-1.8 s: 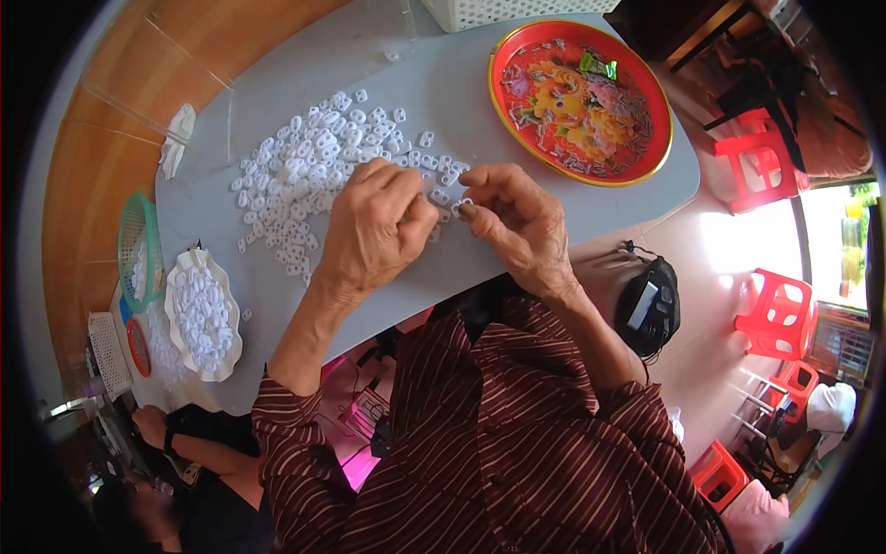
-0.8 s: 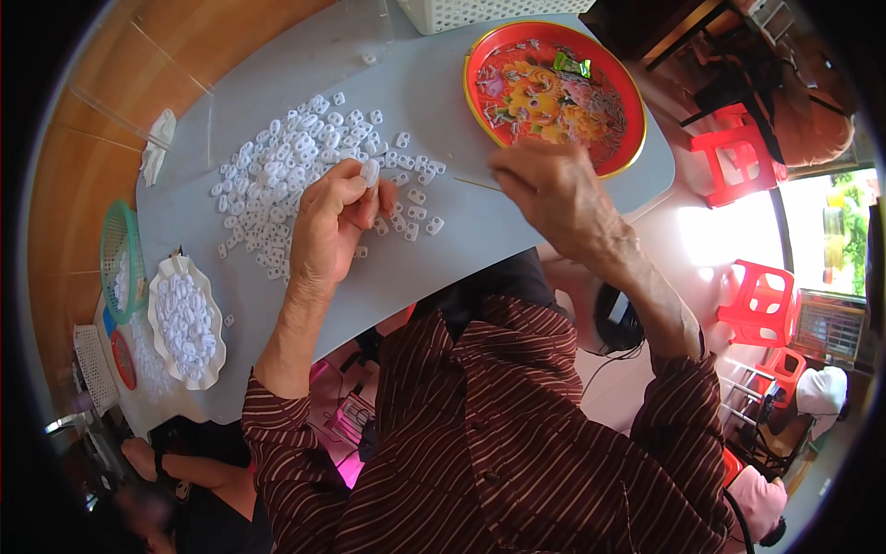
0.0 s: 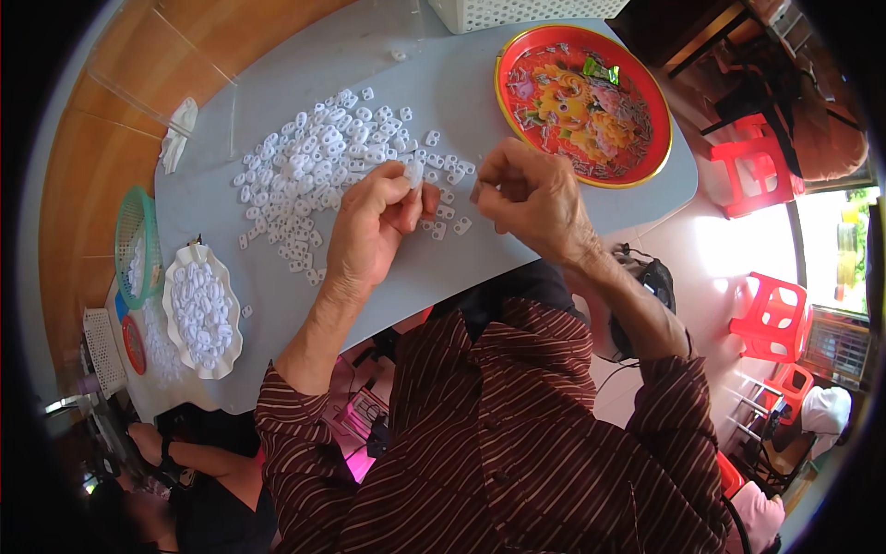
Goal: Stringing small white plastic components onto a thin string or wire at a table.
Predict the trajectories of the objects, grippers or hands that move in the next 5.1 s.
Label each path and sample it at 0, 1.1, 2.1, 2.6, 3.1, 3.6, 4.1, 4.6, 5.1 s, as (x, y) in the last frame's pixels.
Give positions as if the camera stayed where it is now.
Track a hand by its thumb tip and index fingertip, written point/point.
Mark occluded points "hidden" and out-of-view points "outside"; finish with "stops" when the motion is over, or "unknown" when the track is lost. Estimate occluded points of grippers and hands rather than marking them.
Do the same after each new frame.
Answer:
white oval plastic cap: (414, 172) (427, 181) (420, 176) (428, 183) (433, 189) (426, 184) (432, 188) stops
thin metal needle: (476, 180) (440, 198) (437, 196) (439, 197) (439, 207) (448, 190) (450, 189) stops
left hand: (398, 181)/(410, 194) (416, 188)/(424, 210) (409, 183)/(425, 201) (416, 188)/(423, 211) stops
right hand: (486, 198)/(493, 183) (449, 207)/(446, 212) (453, 213)/(448, 213) (450, 208)/(447, 214) (451, 217)/(447, 221) (468, 206)/(463, 190) (472, 205)/(464, 189) (486, 202)/(473, 188) (479, 202)/(471, 187)

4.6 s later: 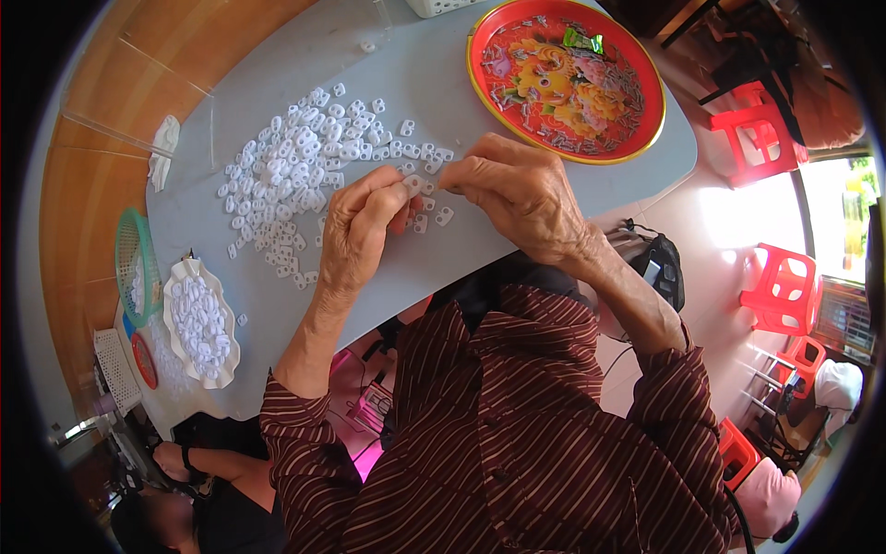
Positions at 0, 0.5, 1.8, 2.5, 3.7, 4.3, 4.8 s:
white oval plastic cap: (413, 183) (411, 184) (404, 168) (394, 175) (426, 185) (442, 175) (439, 172)
thin metal needle: (433, 184) (432, 183) (461, 158) hidden hidden hidden hidden
left hand: (399, 182)/(404, 209) (396, 182)/(405, 211) (388, 173)/(398, 198) (380, 174)/(386, 196) (420, 184)/(421, 172) (438, 175)/(439, 168) (440, 178)/(429, 176)
right hand: (466, 190)/(451, 177) (459, 191)/(448, 175) (488, 185)/(485, 165) (431, 187)/(425, 182) (453, 199)/(452, 186) (457, 196)/(459, 187) (453, 203)/(455, 192)

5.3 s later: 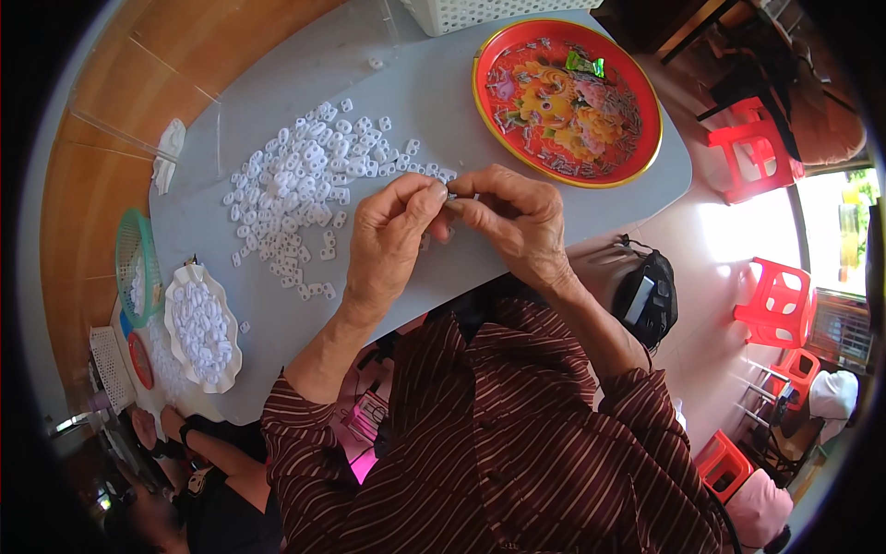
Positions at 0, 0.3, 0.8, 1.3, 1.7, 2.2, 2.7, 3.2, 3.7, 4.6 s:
left hand: (437, 186)/(447, 202) (417, 178)/(426, 189) (422, 231)/(431, 209) (425, 216)/(427, 204) (445, 193)/(450, 199) (458, 192)/(459, 208) stops
right hand: (456, 208)/(459, 190) (472, 190)/(475, 186) (484, 188)/(489, 191) (469, 200)/(478, 197) (469, 203)/(472, 194) (477, 194)/(477, 191) (477, 194)/(477, 190) (478, 192)/(479, 190) (471, 196)/(475, 191) (480, 188)/(479, 189)

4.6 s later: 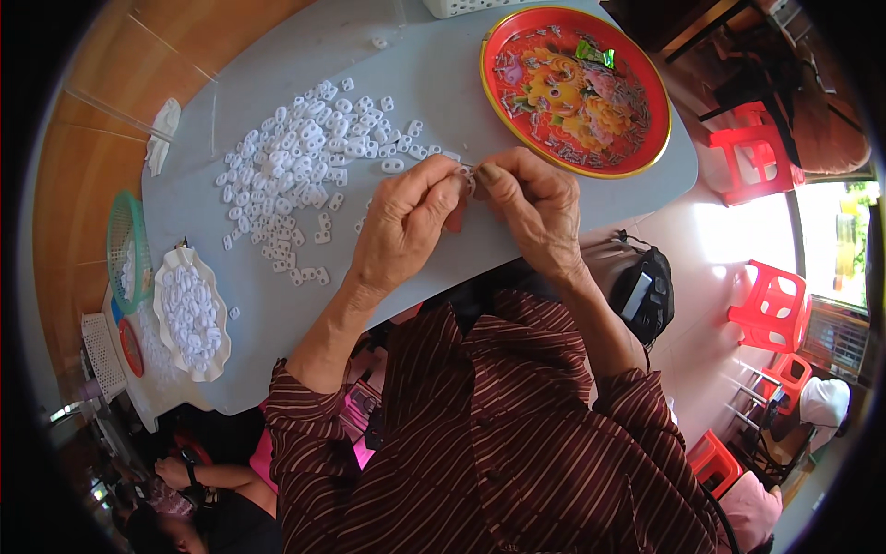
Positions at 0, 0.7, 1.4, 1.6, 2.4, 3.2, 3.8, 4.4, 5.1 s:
white plastic piece with holes: (467, 177) (480, 195) (483, 187) (483, 184) (479, 178) stops
white oval plastic cap: hidden hidden (404, 164) (434, 164) (456, 169) (453, 164) (456, 167) (466, 172) (463, 170)
left hand: (459, 182)/(461, 187) (453, 183)/(469, 203) (400, 176)/(403, 157) (426, 171)/(435, 160) (449, 170)/(454, 159) (439, 155)/(455, 165) (447, 159)/(452, 164) (461, 164)/(459, 171) (454, 168)/(455, 172)
right hand: (485, 174)/(483, 175) (483, 196)/(479, 191) (473, 198)/(468, 182) (476, 195)/(471, 180) (482, 184)/(473, 170) (479, 187)/(473, 158) (477, 189)/(476, 155) (479, 185)/(478, 158) (484, 183)/(479, 156)

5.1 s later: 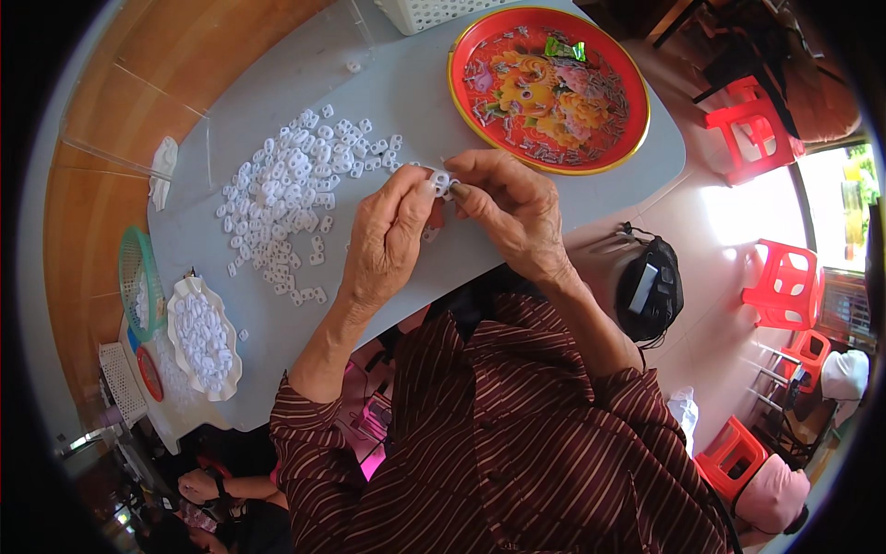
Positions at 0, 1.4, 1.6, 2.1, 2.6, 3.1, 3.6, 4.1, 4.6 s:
white plastic piece with holes: (453, 187) (442, 207) (448, 208) (448, 208) (442, 195) (462, 29) hidden hidden hidden
white oval plastic cap: (439, 183) (439, 205) (445, 207) (445, 207) (442, 193) (461, 28) hidden hidden hidden
white plastic piece with holes: hidden hidden hidden hidden hidden hidden hidden (351, 146) (369, 150)
left hand: (429, 182)/(432, 185) (426, 192)/(422, 199) (430, 197)/(429, 205) (431, 198)/(433, 206) (440, 209)/(433, 206) (408, 227)/(407, 233) (399, 248)/(398, 242) (394, 264)/(394, 253) (392, 253)/(391, 248)
right hand: (461, 193)/(454, 167) (440, 225)/(448, 192) (444, 226)/(454, 198) (452, 219)/(457, 205) (455, 199)/(450, 186) (466, 40)/(462, 34) (352, 118)/(343, 114) (363, 135)/(356, 138) (383, 143)/(374, 138)

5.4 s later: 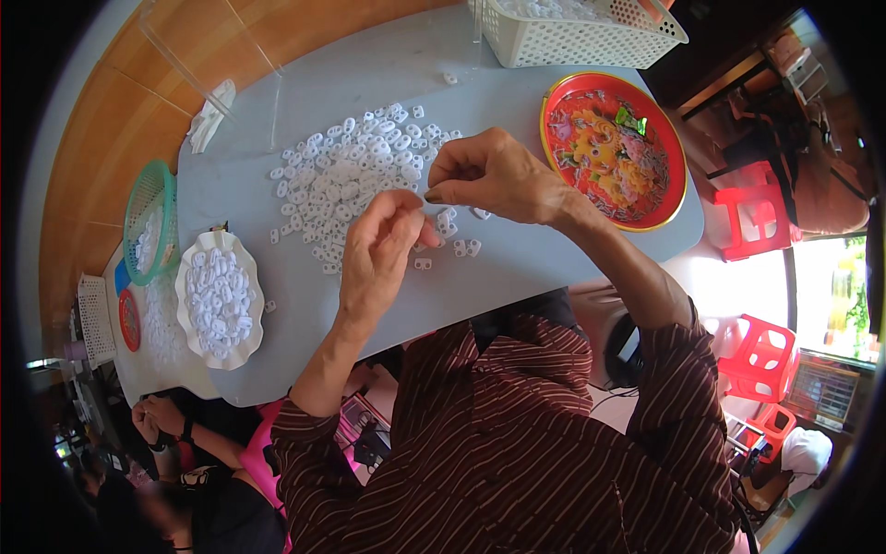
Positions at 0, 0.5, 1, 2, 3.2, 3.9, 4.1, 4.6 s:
white plastic piece with holes: (424, 202) (450, 199) (473, 197) (485, 206) (485, 216) stops
left hand: (417, 212)/(425, 210) (448, 196)/(453, 205) (468, 199)/(476, 207) (478, 210)/(482, 208) (478, 214)/(477, 223) (481, 212)/(481, 218) (480, 214)/(478, 222) (483, 214)/(481, 226)
right hand: (439, 198)/(441, 193) (468, 201)/(469, 192) (600, 132)/(597, 130) (586, 132)/(590, 131) (501, 219)/(497, 215) (505, 214)/(502, 208) (505, 216)/(503, 209) (502, 223)/(500, 210)

